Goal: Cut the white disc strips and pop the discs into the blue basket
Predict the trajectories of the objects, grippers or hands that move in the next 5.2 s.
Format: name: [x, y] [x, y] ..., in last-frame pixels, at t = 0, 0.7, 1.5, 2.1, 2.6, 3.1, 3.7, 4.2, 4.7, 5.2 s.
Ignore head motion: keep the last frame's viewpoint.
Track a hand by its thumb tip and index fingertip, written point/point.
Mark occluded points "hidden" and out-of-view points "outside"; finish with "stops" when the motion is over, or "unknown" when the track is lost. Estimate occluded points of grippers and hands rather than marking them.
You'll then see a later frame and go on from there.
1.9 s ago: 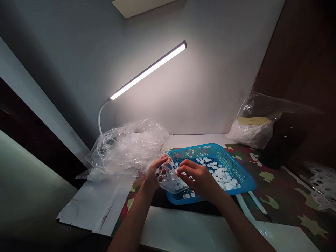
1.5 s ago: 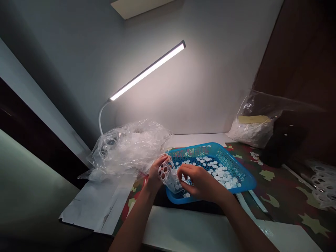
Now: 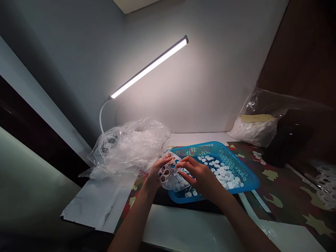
white perforated disc sheet: [170, 174] [164, 167] [168, 164] [172, 168] [171, 171] [173, 174] [170, 168] [173, 174] [186, 171] [189, 174]
left hand: [172, 159]/[170, 159] [165, 153]/[166, 155] [166, 152]/[166, 156] [171, 154]/[170, 159] [166, 152]/[167, 156] [170, 154]/[170, 160] [167, 153]/[168, 157] [170, 157]/[173, 159] [179, 162]/[180, 158] [185, 164]/[184, 170]
right hand: [181, 173]/[177, 170] [178, 194]/[180, 199] [175, 202]/[178, 203] [176, 181]/[174, 183] [182, 173]/[183, 172] [185, 168]/[183, 172] [196, 188]/[199, 190] [182, 172]/[178, 162] [191, 156]/[190, 158] [191, 158]/[190, 154]

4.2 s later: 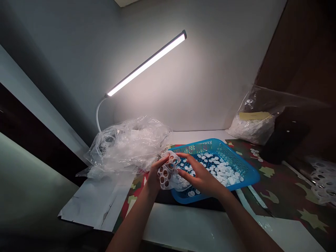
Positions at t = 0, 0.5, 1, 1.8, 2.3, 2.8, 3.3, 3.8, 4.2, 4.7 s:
white perforated disc sheet: [171, 172] [184, 169] [187, 173] [180, 176] [178, 174] [183, 167] [181, 168] [176, 168] stops
left hand: [168, 156]/[171, 158] [177, 160]/[178, 156] [183, 163]/[182, 169] [178, 160]/[175, 170] [170, 155]/[171, 162] [177, 162]/[177, 172] [172, 164]/[175, 168] [165, 159]/[168, 162] [166, 156]/[166, 163] unknown
right hand: [180, 170]/[176, 160] [189, 154]/[188, 156] [189, 156]/[188, 152] [183, 164]/[186, 174] [183, 164]/[191, 174] [192, 156]/[190, 164] [194, 154]/[189, 158] [190, 157]/[183, 157] [191, 157]/[185, 160] [212, 148]/[209, 155]

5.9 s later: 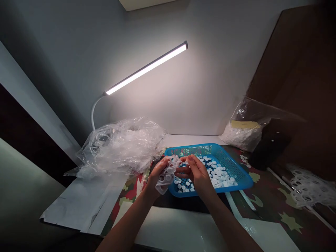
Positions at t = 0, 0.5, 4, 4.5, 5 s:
white perforated disc sheet: [167, 176] [165, 176] [163, 169] [160, 169] [163, 169]
right hand: [188, 156]/[186, 162] [185, 159]/[192, 168] [172, 175]/[178, 178] [176, 178]/[182, 181] [175, 178]/[178, 175]

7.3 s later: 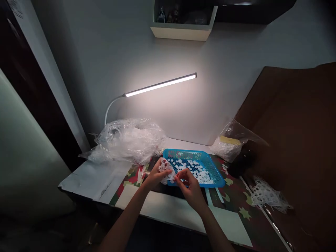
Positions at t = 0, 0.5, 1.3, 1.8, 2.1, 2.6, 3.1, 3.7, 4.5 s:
white perforated disc sheet: [167, 172] [171, 163] [169, 161] [170, 160] [167, 162] [169, 164] [168, 163] [167, 166] [168, 165]
left hand: [172, 170]/[168, 165] [174, 161]/[171, 157] [172, 160]/[169, 160] [172, 159]/[168, 158] [166, 154]/[165, 153] [168, 160]/[169, 159] unknown
right hand: [176, 175]/[180, 178] [176, 161]/[178, 162] [177, 159]/[178, 159] [183, 164]/[183, 161] [190, 166]/[191, 164] [175, 164]/[172, 162] [180, 180]/[182, 182] [173, 164]/[171, 164] [173, 166]/[171, 167]

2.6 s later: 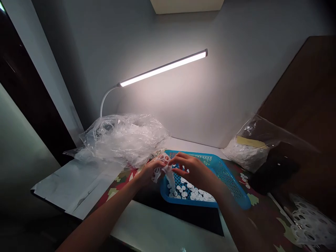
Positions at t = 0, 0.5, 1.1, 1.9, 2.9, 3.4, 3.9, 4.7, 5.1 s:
right hand: [173, 171]/[169, 168] [180, 195]/[183, 200] [171, 171]/[168, 171] [171, 173]/[168, 175] [181, 201]/[181, 206] [169, 175]/[166, 176] [174, 177]/[173, 183] [173, 175]/[172, 181] [176, 180]/[173, 183]

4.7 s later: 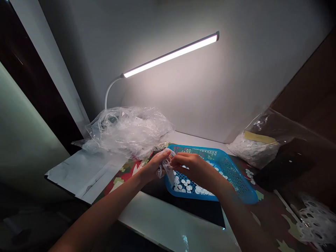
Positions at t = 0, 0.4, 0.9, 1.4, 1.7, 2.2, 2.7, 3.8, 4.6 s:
left hand: [170, 151]/[170, 158] [164, 145]/[164, 153] [166, 146]/[166, 153] [171, 152]/[172, 159] [168, 148]/[167, 155] [166, 148]/[165, 153] [166, 164]/[165, 156] [163, 152]/[160, 155] [177, 170]/[176, 158]
right hand: [176, 167]/[175, 173] [179, 172]/[176, 175] [189, 188]/[190, 193] [177, 166]/[174, 165] [182, 171]/[184, 177] [198, 166]/[197, 164] [177, 165]/[177, 164] [187, 178]/[188, 179] [182, 161]/[181, 165]

